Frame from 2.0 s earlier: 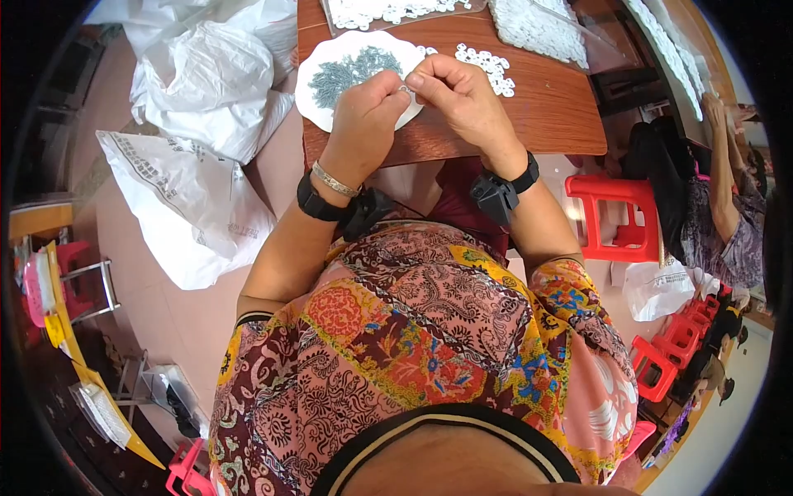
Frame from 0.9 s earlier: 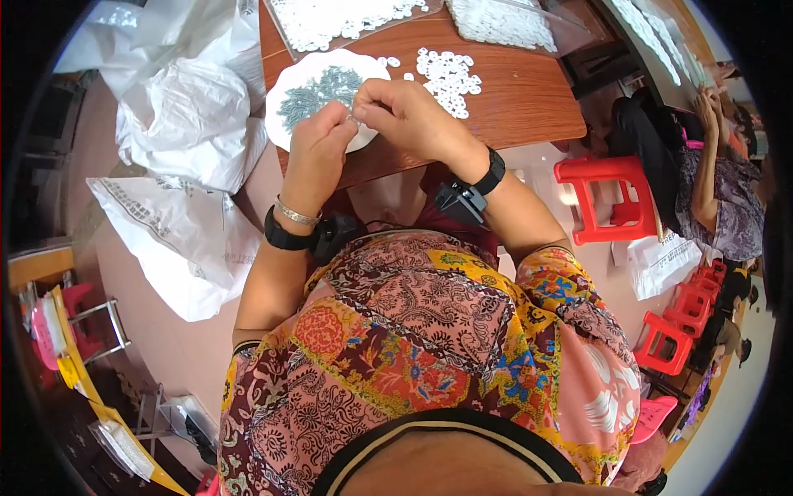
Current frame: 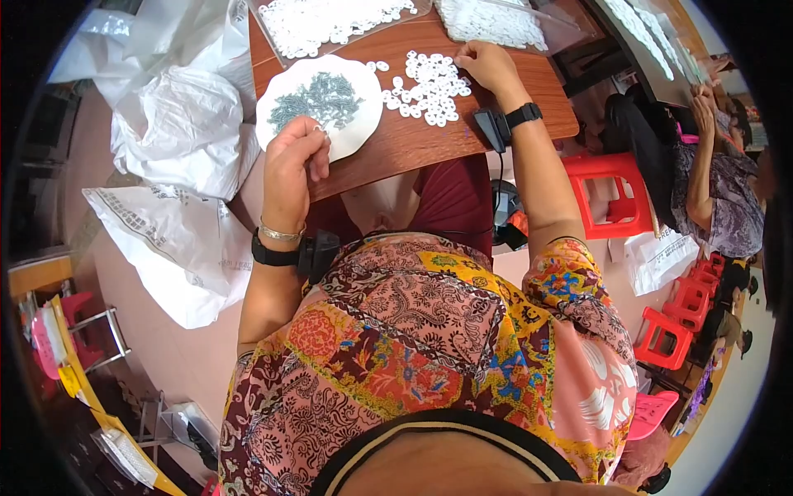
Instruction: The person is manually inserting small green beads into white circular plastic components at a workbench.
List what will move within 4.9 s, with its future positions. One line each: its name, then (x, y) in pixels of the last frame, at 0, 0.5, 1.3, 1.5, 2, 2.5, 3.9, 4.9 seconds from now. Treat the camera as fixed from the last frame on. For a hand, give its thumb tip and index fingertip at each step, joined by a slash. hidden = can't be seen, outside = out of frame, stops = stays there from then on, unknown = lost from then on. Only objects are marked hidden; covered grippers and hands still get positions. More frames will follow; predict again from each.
small white plastic insert: (320, 129) (328, 129) (369, 84) (356, 90) (362, 93) (366, 93) (361, 100) (359, 117)
white oval plastic shell: hidden (454, 61) (383, 86) (372, 95) (378, 77) (373, 84) (371, 103) (367, 117)
left hand: (317, 131)/(320, 144) (324, 130)/(328, 143) (365, 86)/(377, 100) (351, 91)/(364, 105) (360, 97)/(361, 113) (363, 99)/(368, 115) (360, 102)/(371, 118) (345, 116)/(366, 127)
right hand: (458, 59)/(463, 57) (456, 56)/(459, 54) (392, 86)/(376, 75) (383, 95)/(370, 87) (385, 70)/(373, 68) (380, 80)/(368, 76) (381, 115)/(360, 91) (362, 124)/(357, 116)

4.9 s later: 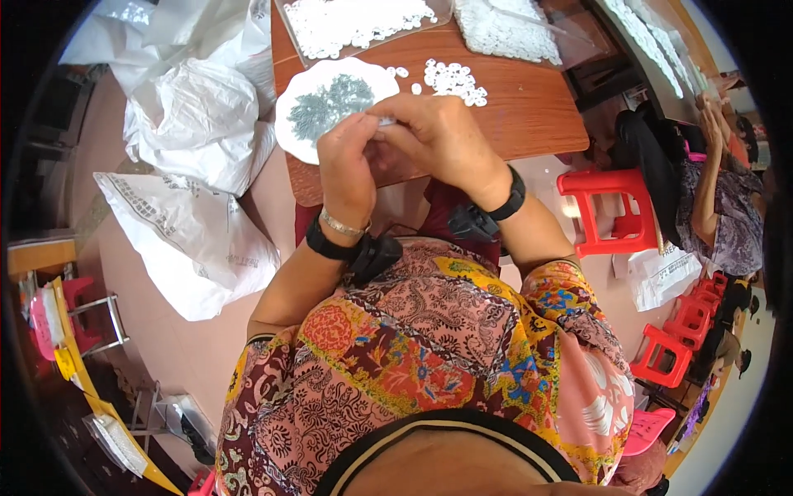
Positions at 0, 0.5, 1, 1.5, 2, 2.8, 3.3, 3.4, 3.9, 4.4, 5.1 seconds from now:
small white plastic insert: hidden hidden hidden hidden hidden (394, 75) (390, 122) (391, 129) (382, 137) (335, 117) (301, 124)
left hand: (365, 119)/(385, 131) (340, 118)/(364, 119) (324, 122)/(346, 125) (335, 122)/(357, 125) (344, 124)/(365, 130) (355, 115)/(380, 120) (380, 125)/(396, 139) (380, 126)/(393, 142) (374, 136)/(384, 153) (335, 123)/(346, 138) (296, 126)/(308, 137)
right hand: (382, 128)/(377, 120) outside (400, 63)/(395, 57) (418, 96)/(415, 89) (417, 91)/(417, 86) (406, 66)/(403, 65) (401, 128)/(396, 123) (403, 134)/(397, 127) (388, 149)/(387, 139) (377, 102)/(373, 93) (361, 86)/(364, 82)

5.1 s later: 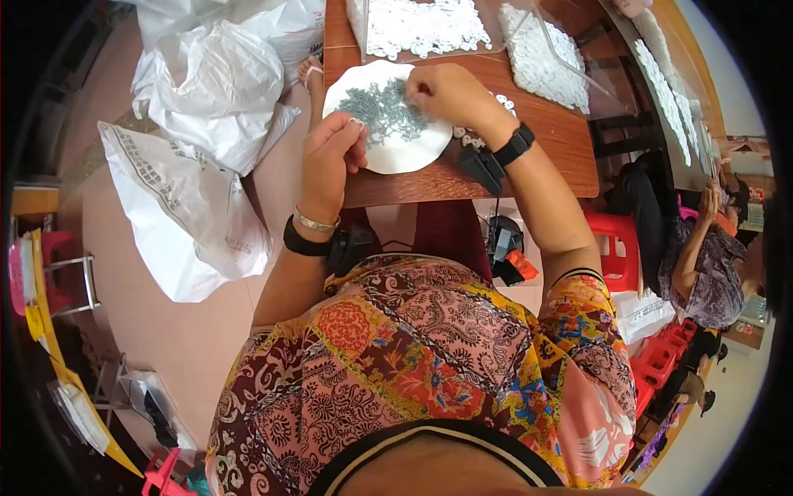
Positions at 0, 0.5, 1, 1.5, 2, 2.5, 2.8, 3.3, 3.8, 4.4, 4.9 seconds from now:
small white plastic insert: (357, 122) (320, 101) (341, 97) (368, 101) (377, 110) (375, 114) (378, 114) (385, 120) (415, 129) (402, 112) (422, 123)
left hand: (352, 122)/(361, 137) (321, 105)/(328, 108) (338, 100)/(348, 95) (366, 103)/(375, 112) (372, 113)/(384, 122) (370, 115)/(382, 123) (372, 116)/(384, 124) (379, 120)/(391, 131) (412, 135)/(410, 134) (398, 114)/(407, 127) (421, 127)/(418, 140)
right hand: (415, 96)/(418, 92) (465, 82)/(465, 78) (454, 91)/(453, 82) (413, 123)/(413, 110) (420, 108)/(424, 107) (411, 123)/(413, 116) (417, 119)/(422, 116) (415, 106)/(413, 109) (407, 110)/(420, 131) (428, 117)/(426, 117) (440, 122)/(439, 125)

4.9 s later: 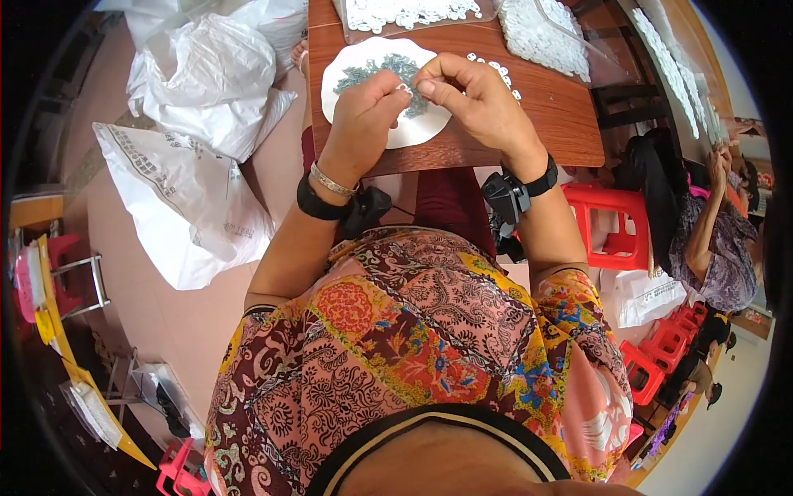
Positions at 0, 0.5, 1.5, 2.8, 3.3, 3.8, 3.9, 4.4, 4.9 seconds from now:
small white plastic insert: (404, 89) (406, 94) (383, 99) (406, 75) (407, 88) (351, 57) (349, 62) (345, 79) (380, 84)
white oval plastic shell: hidden hidden hidden (422, 83) (430, 61) (421, 75) (408, 89) (384, 108) (403, 84)
left hand: (403, 94)/(402, 107) (407, 100)/(403, 112) (379, 105)/(384, 117) (399, 76)/(415, 91) (402, 90)/(411, 106) (347, 59)/(359, 68) (341, 65)/(354, 75) (341, 80)/(352, 94) (374, 84)/(385, 93)
right hand: (423, 87)/(423, 91) (422, 91)/(423, 89) (464, 52)/(461, 50) (433, 89)/(422, 76) (442, 64)/(432, 58) (425, 79)/(420, 75) (414, 89)/(409, 85) (390, 110)/(387, 103) (408, 93)/(408, 84)

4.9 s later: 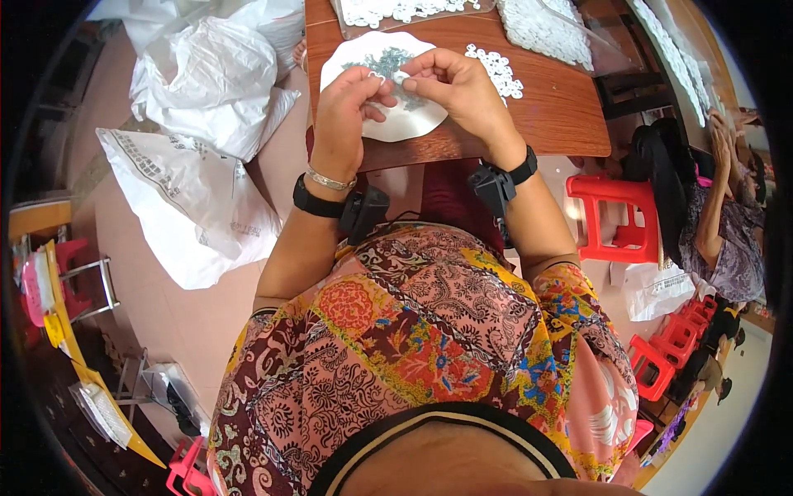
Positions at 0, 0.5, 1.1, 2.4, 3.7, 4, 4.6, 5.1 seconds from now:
small white plastic insert: (377, 77) (406, 71) (404, 74) (403, 93) (416, 102) (420, 94) (414, 105) (410, 103)
white oval plastic shell: (400, 77) (420, 78) (424, 81) (416, 80) (417, 93) (428, 95) (419, 107) (414, 106)
left hand: (370, 77)/(383, 86) (405, 75)/(416, 86) (399, 75)/(414, 85) (404, 97)/(408, 110) (413, 101)/(415, 118) (414, 93)/(428, 110) (404, 97)/(417, 114) (399, 97)/(416, 116)
right hand: (406, 85)/(405, 76) (429, 87)/(420, 69) (433, 88)/(423, 74) (425, 86)/(415, 73) (423, 107)/(413, 88) (428, 112)/(422, 85) (419, 114)/(414, 94) (414, 113)/(410, 95)

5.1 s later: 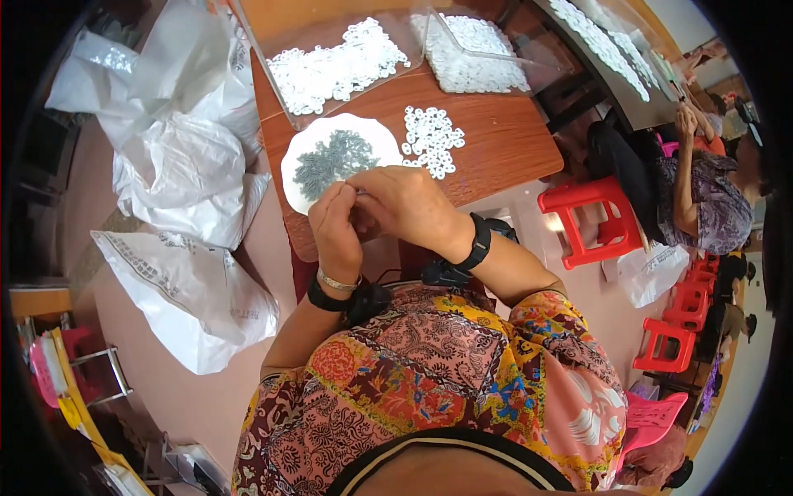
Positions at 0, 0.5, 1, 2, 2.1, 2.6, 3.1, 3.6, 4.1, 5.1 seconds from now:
small white plastic insert: hidden hidden hidden hidden hidden hidden (365, 198) (310, 210) (313, 208) (360, 181)
left hand: (347, 187)/(366, 199) (331, 190)/(353, 195) (330, 190)/(352, 195) (350, 184)/(368, 191) (359, 181)/(376, 189) (366, 169)/(386, 173) (353, 196)/(366, 203) (305, 214)/(317, 221) (310, 211)/(319, 220) (360, 184)/(362, 196)
right hand: (363, 197)/(356, 182) (483, 1)/outside (462, 128)/(464, 124) (447, 122)/(441, 115) (441, 120)/(433, 112) (400, 180)/(393, 172) (375, 204)/(372, 196) (349, 168)/(347, 160) (351, 151)/(355, 152) (361, 165)/(363, 175)

